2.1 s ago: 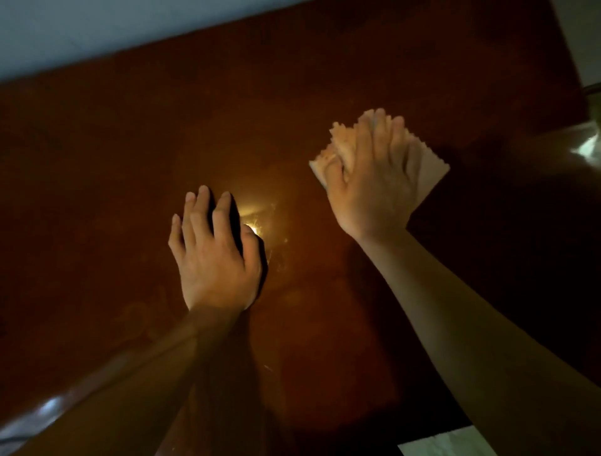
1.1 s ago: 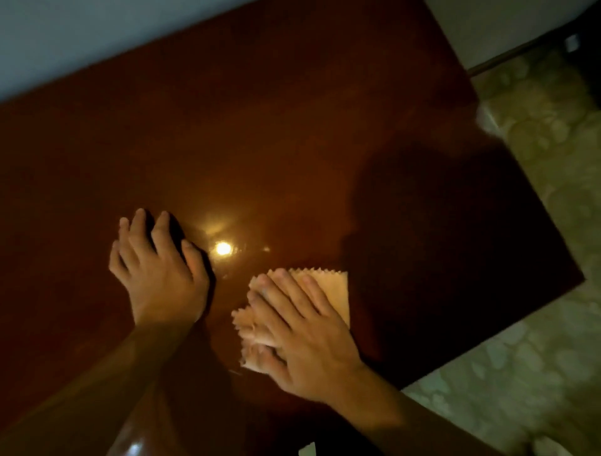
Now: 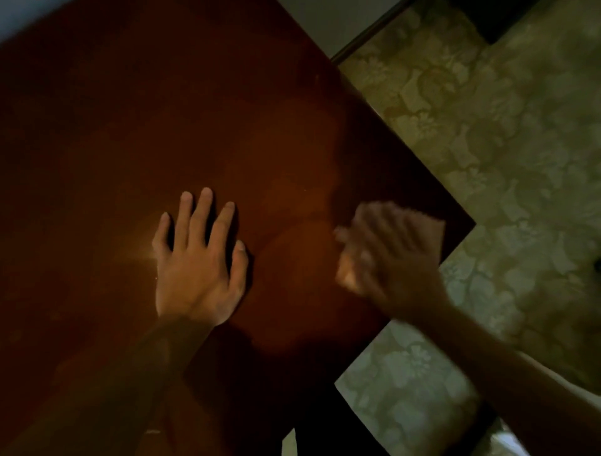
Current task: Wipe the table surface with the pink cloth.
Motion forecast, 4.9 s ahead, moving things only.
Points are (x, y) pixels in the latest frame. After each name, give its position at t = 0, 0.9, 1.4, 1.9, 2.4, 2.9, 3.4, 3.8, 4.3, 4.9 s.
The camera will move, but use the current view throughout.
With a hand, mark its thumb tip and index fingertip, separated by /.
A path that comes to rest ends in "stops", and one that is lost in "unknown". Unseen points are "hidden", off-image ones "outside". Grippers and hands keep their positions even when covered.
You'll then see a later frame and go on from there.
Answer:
pink cloth with zigzag edges: (391, 249) (307, 263) (296, 233) (269, 190) (282, 150) (262, 112) (259, 109) stops
right hand: (356, 257)/(350, 221) (265, 276)/(261, 234) (257, 249)/(256, 206) (233, 204)/(232, 163) (236, 152)/(249, 109) (219, 113)/(230, 71) (215, 105)/(226, 65) (213, 110)/(225, 64) (212, 110)/(225, 67) (210, 115)/(220, 70)

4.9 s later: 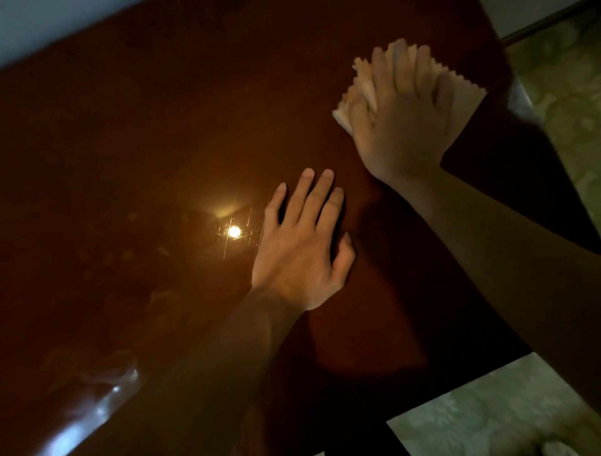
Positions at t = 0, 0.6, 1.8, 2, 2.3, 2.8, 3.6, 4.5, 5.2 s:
pink cloth with zigzag edges: (408, 100) (396, 102) (288, 136) (298, 81) (241, 78) (227, 31) (397, 23) (461, 177) (561, 253)
left hand: (348, 228)/(334, 184) (347, 230)/(333, 185) (198, 140)/(173, 109) (197, 141)/(173, 106) (198, 144)/(174, 105) (198, 141)/(177, 113) (348, 100)/(318, 74) (359, 112)/(345, 82) (416, 252)/(422, 230)
right hand: (359, 92)/(383, 46) (350, 92)/(371, 49) (249, 141)/(263, 90) (251, 79)/(266, 37) (191, 88)/(204, 43) (178, 35)/outside (353, 40)/outside (413, 178)/(434, 128) (520, 243)/(548, 195)

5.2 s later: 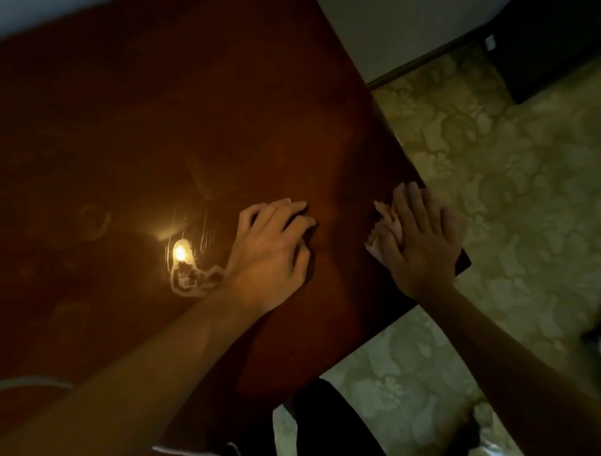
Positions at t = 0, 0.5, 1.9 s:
pink cloth with zigzag edges: (414, 230) (370, 285) outside
left hand: (302, 239)/(309, 222) (245, 357)/(247, 329) outside
right hand: (385, 226)/(403, 188) (332, 287)/(349, 242) outside

